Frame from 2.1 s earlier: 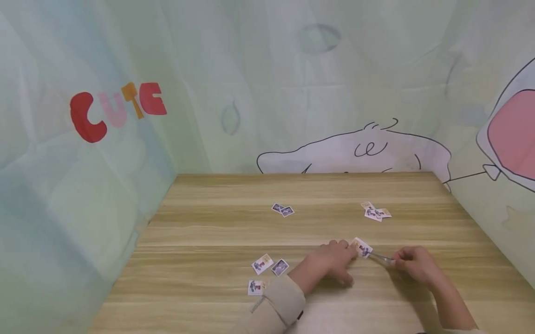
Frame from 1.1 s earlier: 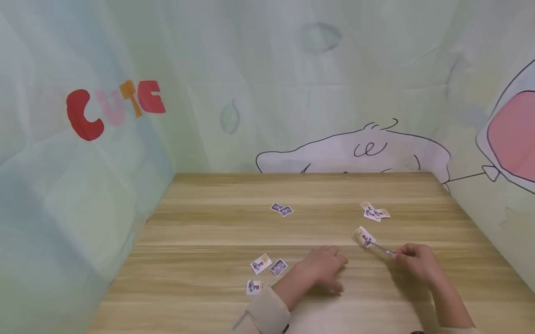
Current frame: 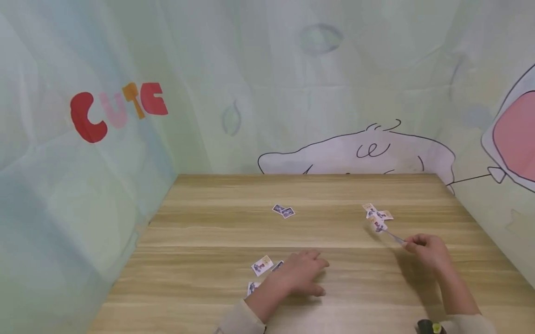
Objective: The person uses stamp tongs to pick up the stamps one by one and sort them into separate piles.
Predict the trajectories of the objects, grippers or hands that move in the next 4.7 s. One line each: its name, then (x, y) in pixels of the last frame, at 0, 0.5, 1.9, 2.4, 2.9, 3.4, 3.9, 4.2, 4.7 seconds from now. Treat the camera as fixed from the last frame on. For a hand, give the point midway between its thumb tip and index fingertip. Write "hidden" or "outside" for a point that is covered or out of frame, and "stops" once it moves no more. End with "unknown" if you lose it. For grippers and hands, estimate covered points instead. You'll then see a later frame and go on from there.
metal stamp tongs: (399, 239) (403, 237) (407, 231) (406, 234) (407, 237) (404, 242) (393, 242) (387, 242) (379, 242)
cream illustrated stamp: (378, 224) (381, 220) (388, 216) stops
left hand: (316, 276) (303, 277) (264, 279) stops
right hand: (393, 243) (396, 240) (402, 235) (401, 238) (402, 242) (399, 245) (388, 245) (381, 245) (374, 246)

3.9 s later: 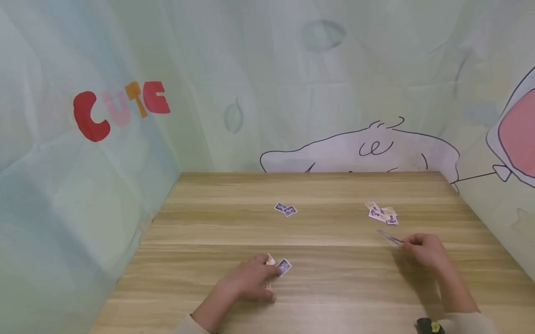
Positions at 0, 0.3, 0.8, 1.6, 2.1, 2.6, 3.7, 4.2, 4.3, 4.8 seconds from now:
metal stamp tongs: (395, 241) (390, 241) (381, 241) (364, 243) (350, 244) (338, 247) (314, 254) (304, 256) (303, 256) (300, 258)
right hand: (390, 244) (384, 244) (376, 245) (359, 245) (346, 246) (333, 249) (311, 255) (301, 256) (300, 256) (297, 257)

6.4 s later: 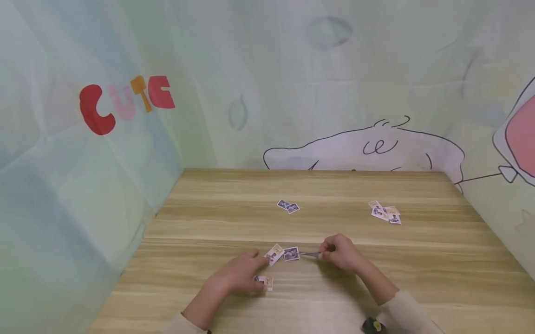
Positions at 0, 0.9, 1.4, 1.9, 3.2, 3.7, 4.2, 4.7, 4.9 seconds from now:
metal stamp tongs: (313, 254) (317, 253) (317, 251) (320, 245) (320, 226) (316, 220) (314, 217) stops
dark blue stamp: (291, 253) (295, 249) (295, 247) (297, 239) (301, 219) (298, 213) (297, 209) stops
right hand: (310, 254) (315, 252) (315, 251) (317, 245) (317, 226) (313, 221) (311, 217) stops

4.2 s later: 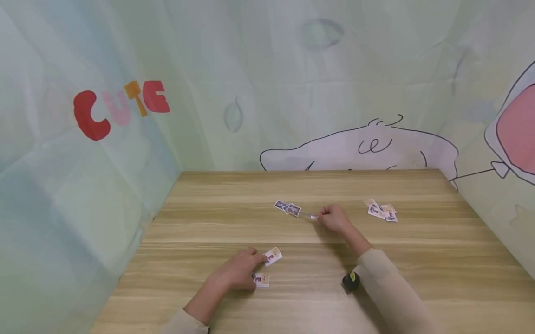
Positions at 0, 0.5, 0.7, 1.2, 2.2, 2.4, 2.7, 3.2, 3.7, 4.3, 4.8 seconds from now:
metal stamp tongs: (311, 217) (309, 215) (310, 214) (313, 214) (303, 233) (302, 241) (298, 250) (297, 252) (294, 253) (294, 253) (304, 248)
right hand: (308, 217) (305, 216) (305, 216) (308, 216) (300, 234) (300, 241) (296, 249) (295, 252) (292, 252) (292, 251) (300, 247)

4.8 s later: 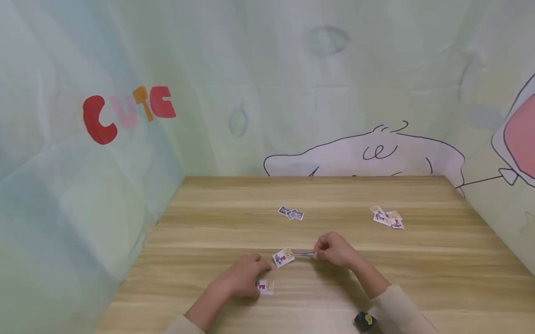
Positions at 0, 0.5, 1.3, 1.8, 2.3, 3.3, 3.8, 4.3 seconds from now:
metal stamp tongs: (308, 254) (313, 253) (340, 247) (350, 245) (363, 244) (384, 242) (394, 241) (407, 235)
cream illustrated stamp: (283, 257) (288, 251) (314, 241) (326, 236) (339, 234) (359, 229) (368, 228) (382, 219)
left hand: (252, 280) (253, 279) (253, 299) (254, 302) (257, 302) (252, 299) stops
right hand: (305, 253) (311, 252) (335, 249) (346, 248) (359, 247) (379, 246) (388, 243) (401, 238)

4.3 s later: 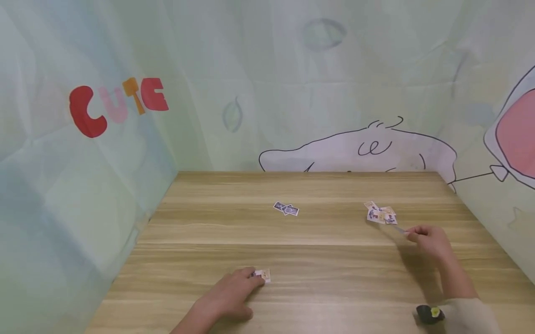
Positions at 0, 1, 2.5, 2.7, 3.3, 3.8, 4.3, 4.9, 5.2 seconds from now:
metal stamp tongs: (400, 231) (410, 229) (400, 234) (391, 231) (363, 231) (344, 237) (333, 239) (318, 244) (309, 247)
cream illustrated stamp: (377, 215) (388, 214) stops
left hand: (247, 295) (244, 297) (243, 295) (244, 293) (248, 282) stops
right hand: (395, 234) (404, 233) (393, 237) (384, 235) (357, 234) (339, 239) (329, 241) (314, 245) (306, 248)

